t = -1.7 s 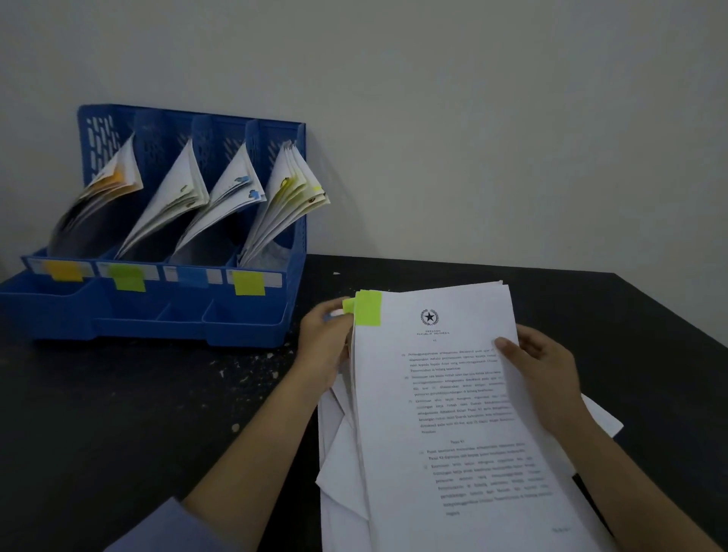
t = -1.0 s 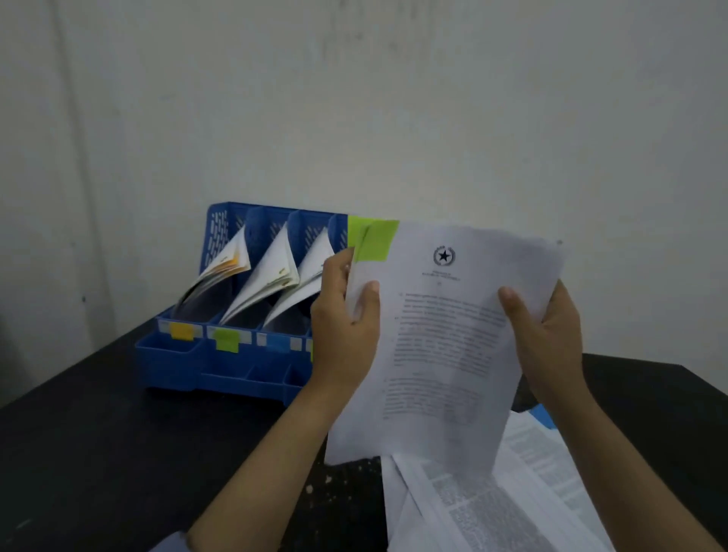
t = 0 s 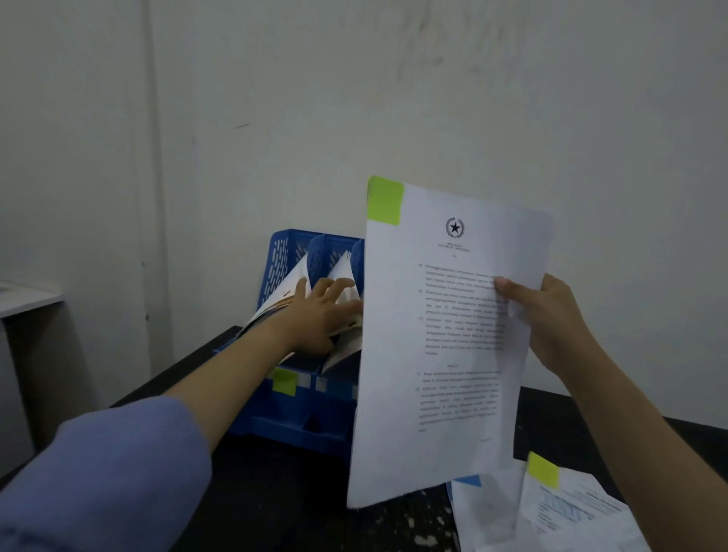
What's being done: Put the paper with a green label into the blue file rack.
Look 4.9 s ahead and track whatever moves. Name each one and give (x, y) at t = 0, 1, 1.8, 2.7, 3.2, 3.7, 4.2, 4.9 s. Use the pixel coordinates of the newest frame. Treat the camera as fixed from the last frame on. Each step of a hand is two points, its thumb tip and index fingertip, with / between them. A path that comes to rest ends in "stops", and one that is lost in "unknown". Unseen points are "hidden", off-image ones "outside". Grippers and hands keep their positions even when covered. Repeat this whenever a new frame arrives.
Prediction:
papers with green label: (444, 336) (301, 256) (287, 260) (288, 252) (296, 275) (294, 287) (289, 290) (293, 320)
left hand: (338, 335)/(360, 301) (270, 267)/(276, 271) (264, 248)/(277, 247) (263, 256)/(270, 262) (271, 254)/(264, 242) (259, 266)/(263, 249) (252, 271)/(257, 261) (266, 279)/(257, 263)
right hand: (493, 278)/(494, 267) (323, 213)/(318, 203) (331, 228)/(317, 228) (307, 334)/(293, 297) (301, 349)/(286, 344) (308, 354)/(304, 349) (299, 322)/(292, 320) (282, 285)/(254, 250)

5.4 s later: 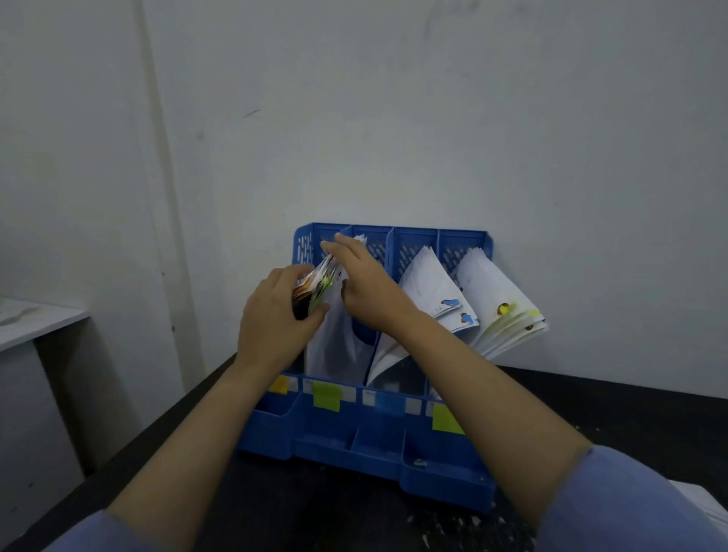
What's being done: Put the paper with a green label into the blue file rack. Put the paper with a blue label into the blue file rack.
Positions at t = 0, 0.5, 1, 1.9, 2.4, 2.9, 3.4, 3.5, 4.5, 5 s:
papers with green label: (336, 336) (409, 343) hidden hidden hidden hidden hidden hidden hidden hidden
left hand: (325, 304)/(311, 268) (436, 340)/(428, 322) outside/(685, 525) outside (724, 540)/(723, 521) (565, 509)/(547, 460) (583, 505)/(564, 465) (586, 510)/(566, 472) (625, 441)/(649, 461) (668, 377)/(685, 433)
right hand: (351, 281)/(326, 241) (489, 340)/(471, 326) outside outside outside (654, 506)/(636, 481) (706, 539)/(697, 505) (709, 539)/(700, 499) (688, 475)/(711, 476) outside

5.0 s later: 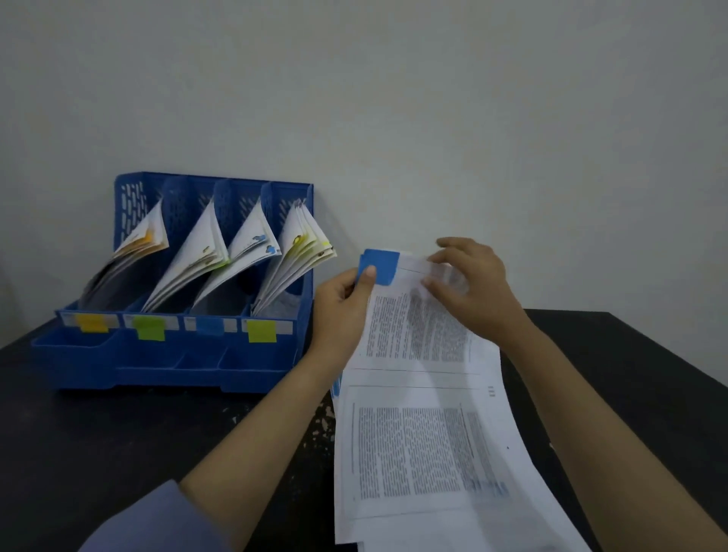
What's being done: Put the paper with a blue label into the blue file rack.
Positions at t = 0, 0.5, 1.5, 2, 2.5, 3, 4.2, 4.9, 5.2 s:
blue-label papers with boxed text: (421, 393) (381, 340) (380, 310) (348, 316) (312, 345) (305, 353) (85, 299) (104, 223) (128, 212)
paper with yellow label: hidden (362, 507) (399, 438) (460, 402) (490, 449) (378, 332) stops
left hand: (371, 268)/(377, 300) (318, 214)/(334, 232) (292, 206)/(303, 206) (271, 204)/(280, 216) (249, 227)/(259, 235) (238, 224)/(249, 219) outside outside (31, 111)/(24, 97)
right hand: (424, 279)/(427, 265) (456, 233)/(466, 238) (468, 303)/(469, 285) (482, 308)/(487, 328) (494, 356)/(509, 339) (367, 281)/(361, 269) (242, 212)/(260, 224) (209, 156)/(192, 205) (199, 218)/(192, 213)

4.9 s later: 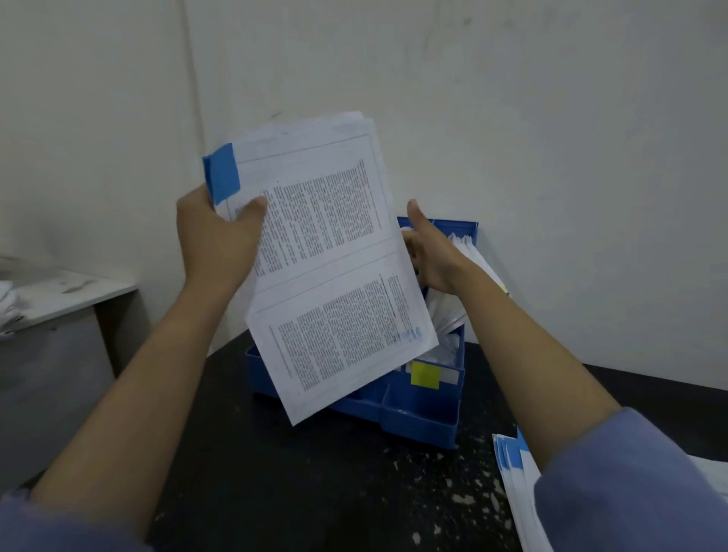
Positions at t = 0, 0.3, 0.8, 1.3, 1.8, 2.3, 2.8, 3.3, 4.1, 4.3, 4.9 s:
blue-label papers with boxed text: (324, 267) (333, 255) (365, 250) (371, 237) (381, 227) (381, 239) (382, 242) (385, 260) (382, 292) (382, 294) (379, 300)
left hand: (261, 191)/(253, 178) (291, 179)/(294, 170) (343, 193)/(346, 172) (332, 219)/(340, 228) (349, 218)/(351, 212) (348, 227)/(353, 216) (358, 201)/(357, 208) (362, 237)/(358, 238) (390, 234)/(381, 228) (383, 253)/(380, 239) (376, 250)/(370, 246)
right hand: (401, 205)/(374, 247) (378, 259)/(371, 254) (392, 256)/(382, 260) (340, 276)/(375, 238) (383, 309)/(378, 269) (390, 321)/(373, 297) (378, 335)/(368, 306) (373, 345)/(369, 334) (386, 249)/(379, 213) (388, 246)/(381, 231) (380, 259)/(370, 233)

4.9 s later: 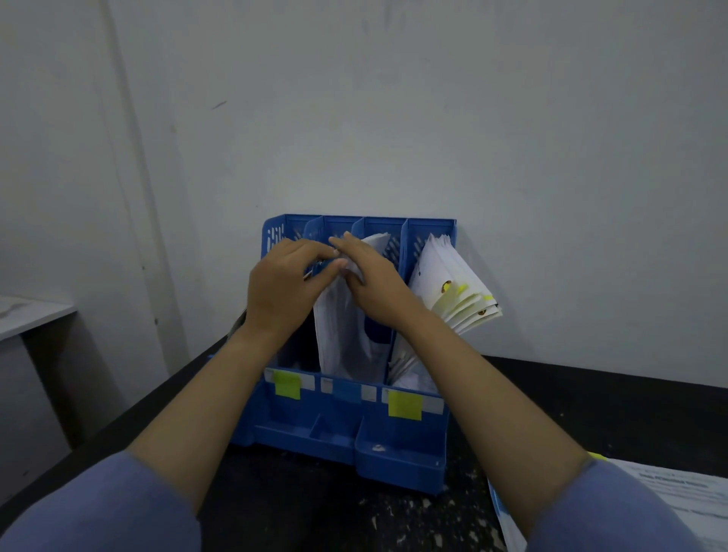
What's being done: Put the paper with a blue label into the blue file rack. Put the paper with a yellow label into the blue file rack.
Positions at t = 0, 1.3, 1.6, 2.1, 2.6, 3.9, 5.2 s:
paper with yellow label: (682, 495) outside outside outside (684, 485) (479, 223) (403, 286)
left hand: (339, 261)/(332, 256) (548, 498)/(521, 440) (549, 499)/(530, 449) (603, 498)/(595, 477) (572, 395)/(573, 368) (387, 267)/(397, 256) (398, 270)/(382, 219)
right hand: (347, 269)/(334, 239) outside/(630, 530) outside outside (559, 496)/(602, 417) (495, 244)/(478, 252) (390, 335)/(388, 289)

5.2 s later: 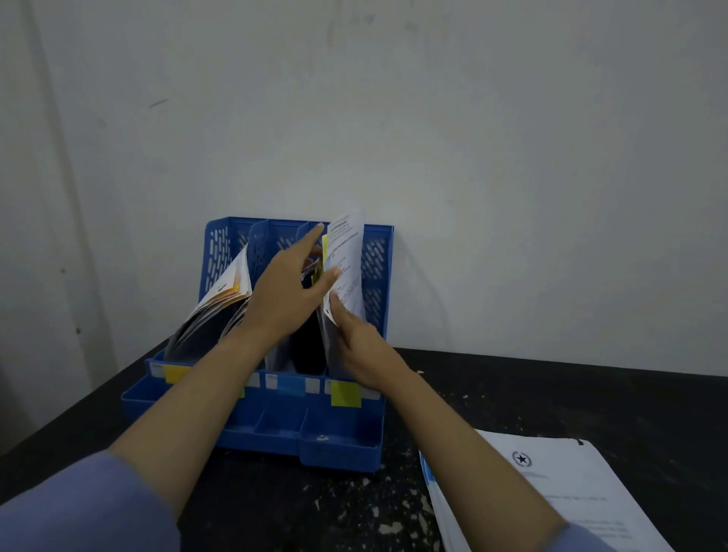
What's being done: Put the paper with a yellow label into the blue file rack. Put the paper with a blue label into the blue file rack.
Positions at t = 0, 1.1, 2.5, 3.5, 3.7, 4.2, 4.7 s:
paper with yellow label: (345, 285) (360, 321) (387, 337) (387, 337) (387, 337) (387, 337) hidden
blue-label papers with star emblem: (552, 495) (552, 495) outside outside outside outside hidden
left hand: (338, 268)/(324, 222) (371, 286)/(370, 256) (428, 466)/(431, 451) (443, 456)/(445, 444) (442, 463)/(447, 453) (470, 438)/(471, 427) (444, 329)/(468, 325)
right hand: (333, 330)/(330, 287) (421, 371)/(413, 357) (462, 461)/(471, 448) (480, 468)/(473, 453) (480, 473)/(487, 465) (514, 433)/(513, 374) (602, 387)/(605, 359)

